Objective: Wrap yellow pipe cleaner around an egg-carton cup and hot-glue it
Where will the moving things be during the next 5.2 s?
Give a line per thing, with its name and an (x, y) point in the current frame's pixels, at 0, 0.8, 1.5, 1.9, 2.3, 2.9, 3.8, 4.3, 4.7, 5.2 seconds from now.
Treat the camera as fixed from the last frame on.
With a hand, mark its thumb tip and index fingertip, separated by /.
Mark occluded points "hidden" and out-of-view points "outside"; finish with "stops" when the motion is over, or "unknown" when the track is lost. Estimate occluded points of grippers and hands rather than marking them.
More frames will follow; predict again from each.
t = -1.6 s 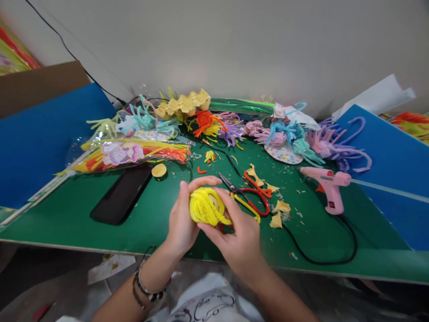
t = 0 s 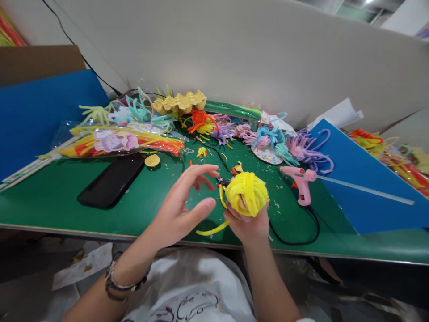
yellow pipe-cleaner-wrapped egg-carton cup: (247, 194) (226, 175) (221, 176) (215, 179) (219, 203) (217, 188) (210, 179) stops
pink hot glue gun: (301, 180) (301, 180) (301, 180) (301, 180) (301, 180) (299, 175) (268, 175) stops
left hand: (215, 196)/(219, 169) (230, 192)/(224, 160) (227, 204)/(223, 155) (222, 192)/(223, 159) (217, 206)/(231, 185) (222, 193)/(217, 173) (218, 189)/(214, 165) stops
right hand: (255, 192)/(235, 197) (238, 173)/(224, 182) (215, 185)/(220, 165) (227, 189)/(219, 168) (241, 166)/(237, 169) (291, 183)/(302, 183) (247, 180)/(256, 187) (253, 179)/(257, 180) (256, 179)/(259, 177) (258, 180)/(259, 179)

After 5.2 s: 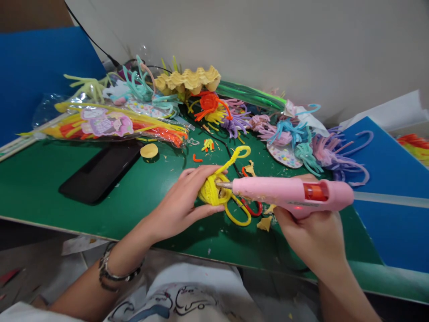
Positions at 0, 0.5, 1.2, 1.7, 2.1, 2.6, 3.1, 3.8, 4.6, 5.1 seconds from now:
yellow pipe-cleaner-wrapped egg-carton cup: (215, 190) (212, 186) (210, 187) (214, 190) (213, 191) (211, 191) (203, 187) (207, 194) (209, 192) (208, 196)
pink hot glue gun: (294, 193) (292, 196) (291, 199) (298, 196) (299, 204) (309, 220) (313, 183) (303, 184) stops
left hand: (223, 205)/(226, 170) (220, 203)/(220, 168) (220, 203)/(219, 168) (223, 207)/(225, 171) (221, 210)/(223, 171) (217, 204)/(217, 169) (210, 197)/(206, 165) (212, 206)/(217, 179) (217, 203)/(214, 181) (219, 215)/(205, 186)
right hand: (279, 197)/(281, 197) (273, 198)/(278, 195) (276, 199)/(280, 202) (277, 198)/(284, 198) (282, 206)/(283, 208) (283, 211)/(294, 210) (303, 188)/(307, 185) (294, 209)/(292, 197) (231, 204)/(223, 201) (227, 219)/(214, 213)

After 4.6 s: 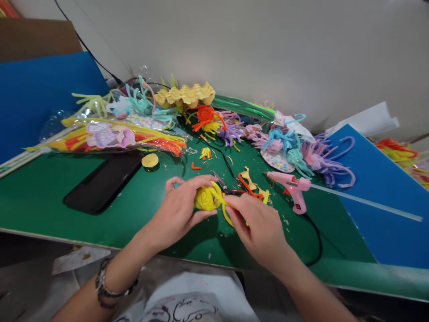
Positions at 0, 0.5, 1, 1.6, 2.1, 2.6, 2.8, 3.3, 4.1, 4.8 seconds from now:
yellow pipe-cleaner-wrapped egg-carton cup: (208, 197) (207, 201) (211, 206) (208, 197) (215, 200) (217, 200) (216, 204) (210, 203) (218, 194) (210, 185)
left hand: (215, 207)/(212, 187) (218, 218)/(204, 191) (222, 223)/(199, 193) (207, 186)/(201, 168) (209, 185)/(220, 182) (205, 186)/(209, 170) (219, 226)/(223, 172) (219, 217)/(230, 182) (221, 206)/(237, 191) (203, 179)/(218, 175)
right hand: (228, 207)/(221, 204) (225, 221)/(213, 216) (228, 231)/(215, 224) (208, 230)/(201, 216) (210, 214)/(228, 192) (216, 209)/(223, 180) (217, 216)/(215, 188) (214, 215)/(210, 183) (230, 201)/(225, 209) (235, 204)/(230, 213)

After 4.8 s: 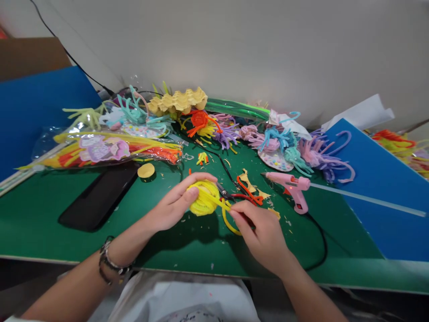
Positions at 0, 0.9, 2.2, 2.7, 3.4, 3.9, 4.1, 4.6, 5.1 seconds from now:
yellow pipe-cleaner-wrapped egg-carton cup: (204, 198) (190, 183) (197, 189) (185, 196) (163, 201) stops
left hand: (199, 189)/(215, 182) (184, 165)/(203, 156) (182, 172)/(204, 182) (193, 203)/(193, 174) (169, 185)/(174, 157) (144, 159)/(155, 143) (143, 152)/(156, 142) (146, 147)/(157, 146) (146, 142)/(159, 142)
right hand: (233, 211)/(229, 222) (231, 200)/(225, 209) (218, 205)/(213, 211) (222, 202)/(218, 211) (180, 151)/(181, 148) unknown

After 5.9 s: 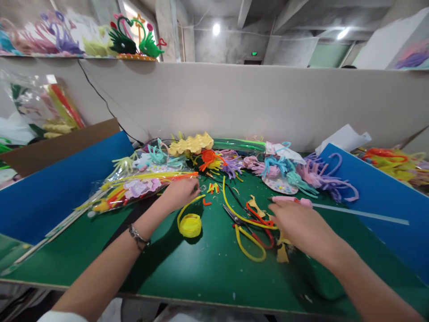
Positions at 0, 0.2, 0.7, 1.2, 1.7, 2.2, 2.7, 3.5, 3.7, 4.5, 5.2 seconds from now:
yellow pipe-cleaner-wrapped egg-carton cup: (190, 225) (190, 225) (189, 225) (189, 223) (194, 219) (196, 220) (197, 221) (197, 223) (198, 221) (199, 222) (200, 219)
single yellow pipe cleaner: (240, 218) (228, 189) (260, 213) (257, 213) (248, 209) (251, 204) (249, 200) (249, 221) (248, 222) (251, 232) (255, 236)
left hand: (198, 193)/(198, 192) (201, 196)/(194, 201) (209, 194)/(205, 204) (213, 200)/(208, 211) (214, 206)/(207, 218) (211, 202)/(209, 217) (216, 203)/(210, 215) (216, 212)/(211, 226) (212, 201)/(207, 214) stops
right hand: (272, 215)/(269, 219) (223, 198)/(229, 195) (226, 198)/(221, 196) (211, 203)/(209, 205) (216, 203)/(212, 210) (217, 205)/(208, 203) (216, 204)/(207, 191) (216, 201)/(213, 205) (216, 200)/(211, 202) (215, 198)/(213, 205) (216, 202)/(214, 207)

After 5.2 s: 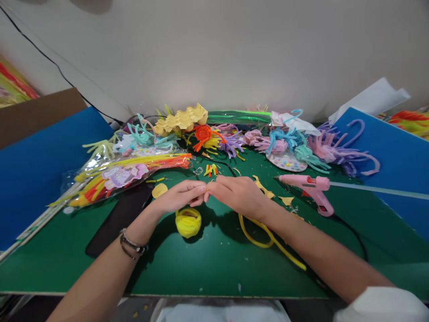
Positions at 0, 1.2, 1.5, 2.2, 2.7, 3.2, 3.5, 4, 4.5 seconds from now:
yellow pipe-cleaner-wrapped egg-carton cup: (188, 222) (188, 227) (190, 229) (182, 234) (176, 236) (178, 238) (177, 239) (175, 235) (182, 241)
single yellow pipe cleaner: (263, 227) (284, 198) (271, 195) (263, 178) (264, 183) (267, 177) (268, 189) (266, 193) (273, 191)
left hand: (211, 188)/(203, 204) (210, 187)/(204, 203) (217, 193)/(212, 208) (216, 195)/(214, 209) (211, 188)/(212, 191) (215, 198)/(209, 211) (212, 205)/(205, 207) (211, 201)/(208, 202) (218, 212)/(205, 216)
right hand: (213, 189)/(211, 194) (220, 188)/(216, 191) (219, 184)/(225, 201) (216, 190)/(218, 194) (218, 187)/(223, 196) (218, 198)/(220, 203) (219, 202)/(218, 208) (216, 198)/(217, 208) (219, 213)/(223, 215)

